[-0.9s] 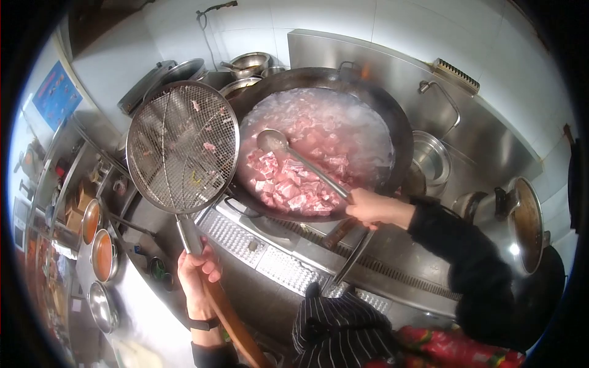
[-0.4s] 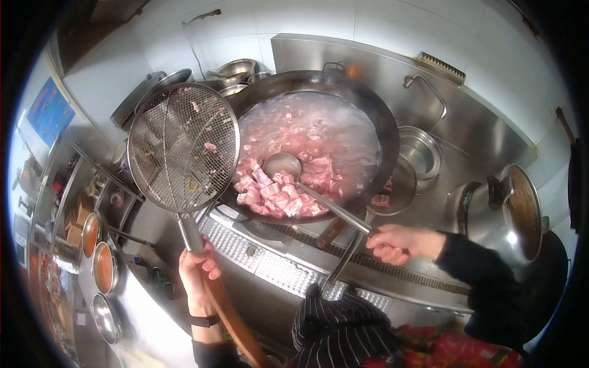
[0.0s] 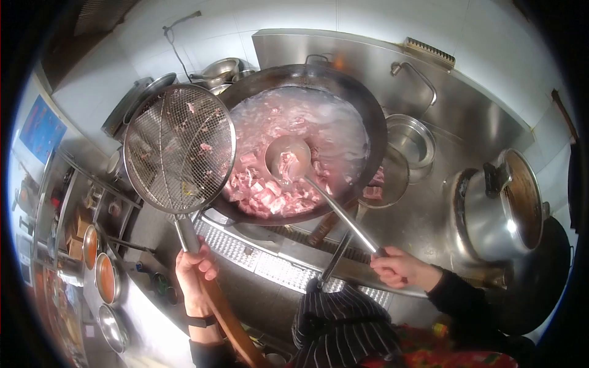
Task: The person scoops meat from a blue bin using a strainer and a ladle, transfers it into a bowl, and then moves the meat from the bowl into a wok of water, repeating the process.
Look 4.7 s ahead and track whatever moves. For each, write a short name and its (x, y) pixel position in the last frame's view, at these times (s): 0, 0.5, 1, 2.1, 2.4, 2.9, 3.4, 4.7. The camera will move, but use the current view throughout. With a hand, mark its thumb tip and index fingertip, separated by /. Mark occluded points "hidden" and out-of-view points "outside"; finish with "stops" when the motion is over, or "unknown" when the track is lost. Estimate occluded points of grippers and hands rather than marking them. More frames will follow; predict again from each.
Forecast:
large wire strainer with wooden handle: (179, 154) (259, 131) (390, 150) (465, 224) (465, 224) (465, 224) (465, 224) (454, 247)
long-handled steel ladle: (289, 159) (309, 153) (489, 145) (432, 190) (428, 190) (443, 205) (444, 223) outside
fine mesh strainer with metal handle: (387, 178) (387, 178) (387, 178) (389, 185) (408, 203) (424, 204) (430, 222) (426, 220)
small bunch of raw meat chunks: (375, 184) (375, 184) (375, 184) (386, 189) (404, 208) (436, 209) (439, 222) hidden
left hand: (198, 256)/(200, 239) (225, 242)/(230, 225) (352, 240)/(352, 232) (361, 258)/(358, 260) (368, 275)/(363, 275) (374, 273)/(371, 272) (367, 279)/(363, 279) (364, 252)/(367, 238)
right hand: (373, 263)/(379, 265) (386, 263)/(392, 261) (435, 295)/(439, 293) (417, 306)/(418, 308) (414, 297)/(419, 297) (420, 292)/(421, 301) (414, 311)/(413, 320) outside

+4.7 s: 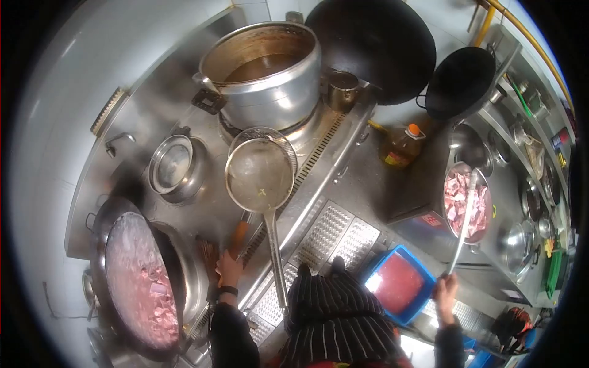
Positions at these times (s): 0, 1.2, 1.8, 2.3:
large wire strainer with wooden handle: (262, 161) (164, 185) (389, 214) (420, 285)
long-handled steel ladle: (471, 152) (222, 194) (429, 257) (445, 300)
left hand: (239, 256)/(226, 249) (233, 280)/(228, 277) (318, 280)/(319, 278) (391, 282)/(388, 284)
right hand: (441, 278)/(443, 280) (300, 245)/(310, 243) (401, 330)/(392, 336) (422, 306)/(418, 307)

